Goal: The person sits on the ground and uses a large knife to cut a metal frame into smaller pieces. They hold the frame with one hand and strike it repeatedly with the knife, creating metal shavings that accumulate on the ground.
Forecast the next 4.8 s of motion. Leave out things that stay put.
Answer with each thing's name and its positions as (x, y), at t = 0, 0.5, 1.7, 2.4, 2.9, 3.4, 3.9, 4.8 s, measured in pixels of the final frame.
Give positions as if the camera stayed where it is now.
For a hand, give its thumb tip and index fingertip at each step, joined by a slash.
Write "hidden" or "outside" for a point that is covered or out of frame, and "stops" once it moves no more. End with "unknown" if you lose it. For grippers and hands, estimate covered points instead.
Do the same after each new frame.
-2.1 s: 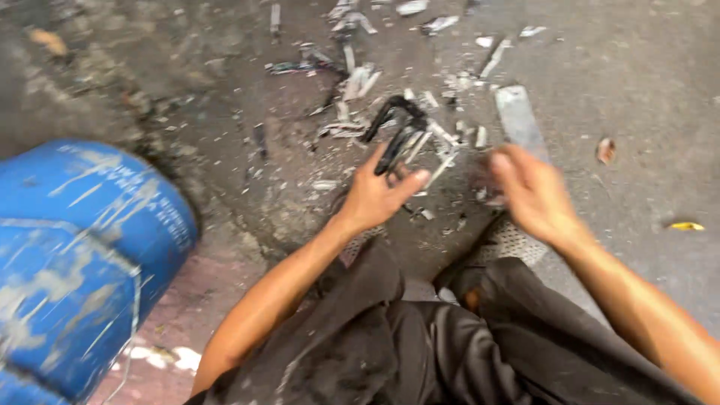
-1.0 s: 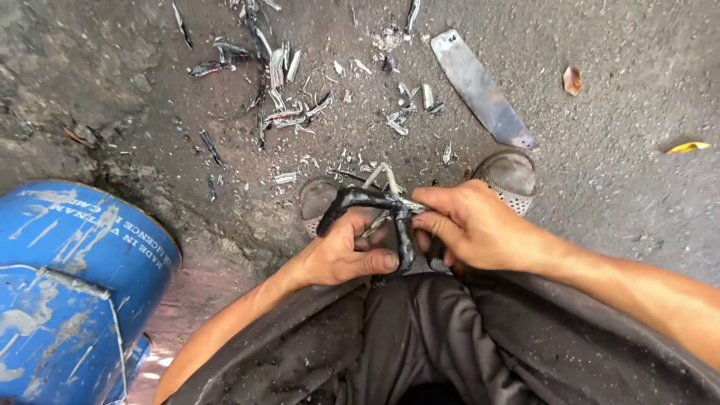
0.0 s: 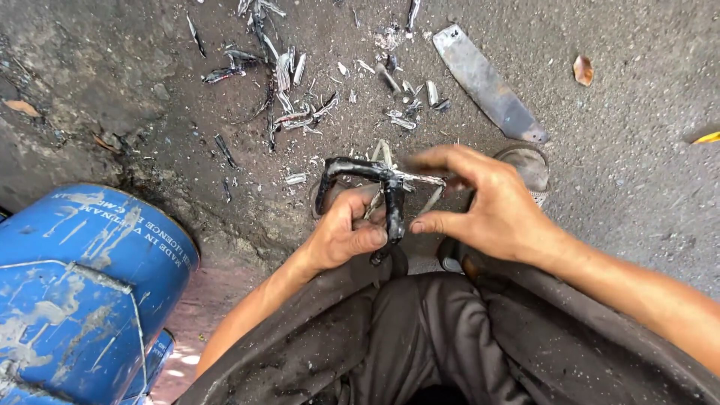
pronged metal frame with black coating: (385, 189) (380, 180) (390, 188) (388, 193) (376, 181) (379, 186) (398, 178) (407, 186)
left hand: (380, 240)/(393, 218) (360, 222)/(397, 193) (392, 254)/(397, 203) (396, 264)/(398, 195) (404, 249)/(385, 189) (406, 256)/(394, 189) (378, 192)/(394, 172) (371, 145)/(398, 164)
right hand: (415, 228)/(414, 159) (432, 189)/(420, 186) (451, 190)/(434, 215) (425, 202)/(420, 203) (436, 193)/(427, 177) (431, 196)/(430, 183) (450, 206)/(440, 210) (428, 171)/(420, 142)

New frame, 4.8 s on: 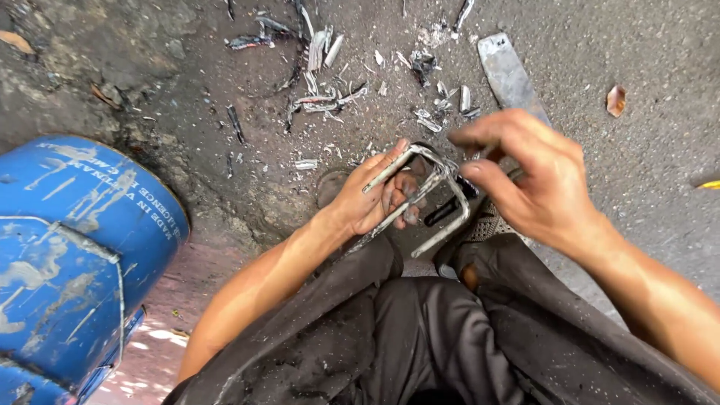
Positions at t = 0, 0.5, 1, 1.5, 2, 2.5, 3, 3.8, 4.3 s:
pronged metal frame with black coating: (422, 189) (422, 215) (410, 194) (392, 153) (390, 138) (396, 136) (394, 136) (388, 162) (390, 153)
large flat knife blade: (513, 90) (513, 90) (493, 81) (505, 95) (451, 120) (433, 126) (439, 132) (481, 124) (427, 134)
left hand: (393, 143)/(415, 166) (405, 165)/(424, 190) (381, 152)/(400, 179) (349, 131)/(376, 149) (370, 153)/(355, 121) (413, 177)/(380, 127) (411, 176)/(378, 134) (362, 135)/(360, 154) (365, 128)/(362, 159)
right hand: (461, 173)/(458, 143) (425, 185)/(447, 182) (498, 124)/(515, 113) (506, 123)/(539, 124) (441, 176)/(461, 157) (433, 183)/(451, 159) (439, 182)/(458, 170) (457, 166)/(469, 156) (419, 187)/(436, 175)

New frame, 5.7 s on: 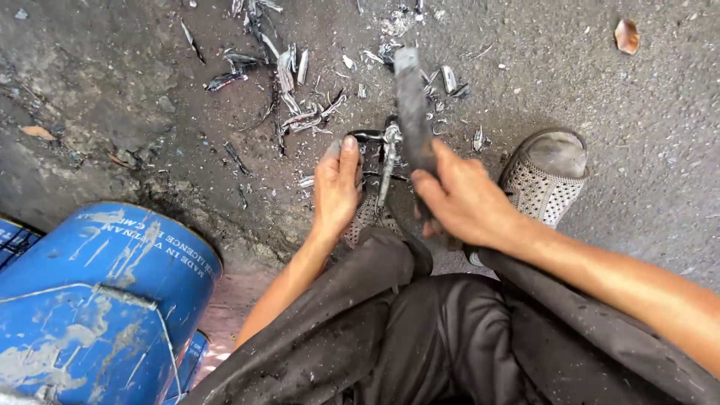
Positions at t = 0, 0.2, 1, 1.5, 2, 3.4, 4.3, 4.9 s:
pronged metal frame with black coating: (382, 155) (382, 160) (358, 153) (352, 150) (350, 152) (346, 152) (343, 142) (343, 139)
large flat knife blade: (416, 135) (408, 126) (426, 117) (383, 130) (374, 131) (456, 133) (410, 98) (394, 117)
left hand: (348, 141)/(358, 162) (356, 147)/(358, 164) (335, 159)/(325, 147) (327, 154)/(337, 150) (325, 152)/(332, 155) (334, 179)/(320, 165) (379, 183)/(367, 156) (379, 180)/(370, 164)
right hand: (418, 174)/(421, 162) (414, 177)/(421, 162) (443, 167)/(454, 150) (412, 159)/(422, 147) (400, 152)/(408, 139) (464, 141)/(473, 132) (452, 80)/(450, 68) (418, 132)/(436, 119)

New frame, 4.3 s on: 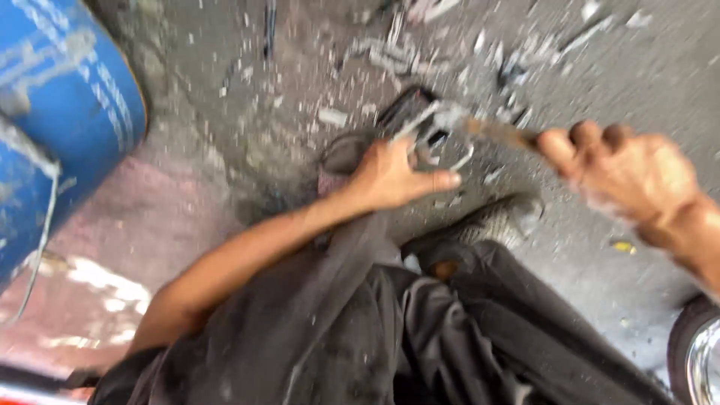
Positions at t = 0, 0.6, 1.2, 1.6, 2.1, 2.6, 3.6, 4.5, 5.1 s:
pronged metal frame with black coating: (423, 126) (424, 123) (418, 122) (419, 121) (431, 120) (441, 102) (441, 143) (448, 162) (445, 167)
large flat knife blade: (515, 137) (504, 143) (550, 157) (539, 164) (566, 154) (566, 154) (544, 149) (476, 178) (453, 204)
left hand: (451, 186)/(420, 150) (446, 183)/(414, 158) (439, 133)/(417, 126) (408, 123)/(417, 123) (423, 154)/(423, 138) (419, 136)/(426, 112) (450, 179)/(437, 169) (447, 195)/(425, 192) (457, 220)/(449, 211)
right hand: (573, 152)/(570, 142) (520, 169)/(535, 169) (537, 194)/(546, 191) (531, 202)/(537, 204) (548, 198)/(552, 193) (546, 196)/(553, 184) (537, 200)/(549, 184) (490, 226)/(495, 204) (485, 253)/(492, 238)

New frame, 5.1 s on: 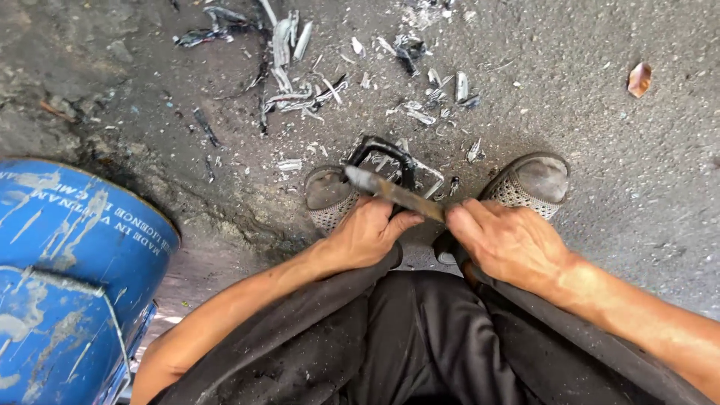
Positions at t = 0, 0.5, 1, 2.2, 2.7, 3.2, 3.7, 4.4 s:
pronged metal frame with black coating: (391, 166) (387, 166) (398, 171) (395, 173) (401, 167) (394, 168) (401, 172) (401, 182)
large flat knife blade: (412, 201) (405, 201) (440, 177) (401, 200) (396, 179) (394, 188) stops
left hand: (418, 218)/(418, 207) (413, 213)/(420, 206) (426, 214)/(420, 198) (419, 224)/(420, 208) (419, 214)/(414, 200) (419, 203)/(377, 128) (423, 194)/(387, 149) (415, 183)/(390, 154)
right hand: (468, 241)/(466, 226) (464, 232)/(461, 219) (461, 204)/(479, 200) (451, 227)/(450, 218) (447, 213)/(444, 203) (450, 223)/(445, 212) (443, 222)/(446, 217) (440, 219)/(441, 214)

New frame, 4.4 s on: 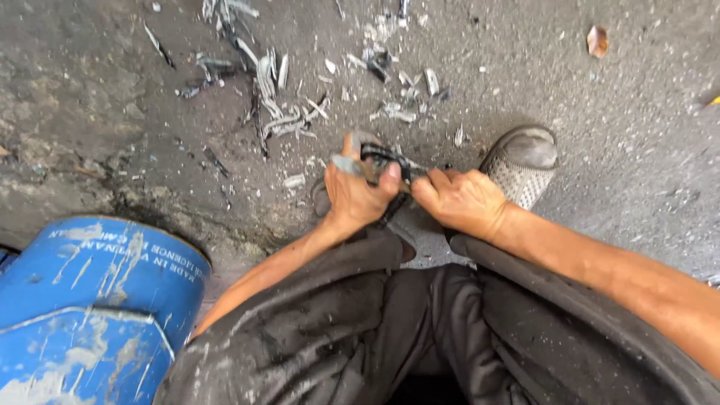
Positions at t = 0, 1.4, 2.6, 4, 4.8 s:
pronged metal frame with black coating: (388, 166) (380, 165) (374, 163) (377, 167) (368, 168)
large flat knife blade: (382, 177) (379, 171) (377, 169) (398, 168) (383, 175)
left hand: (400, 165)/(375, 145) (349, 118)/(362, 135) (386, 190)/(346, 138) (402, 203)/(339, 150) (400, 202)/(365, 160)
right hand: (433, 195)/(433, 189) (427, 194)/(428, 186) (426, 185)/(424, 178) (427, 207)/(438, 198) (434, 164)/(424, 158)

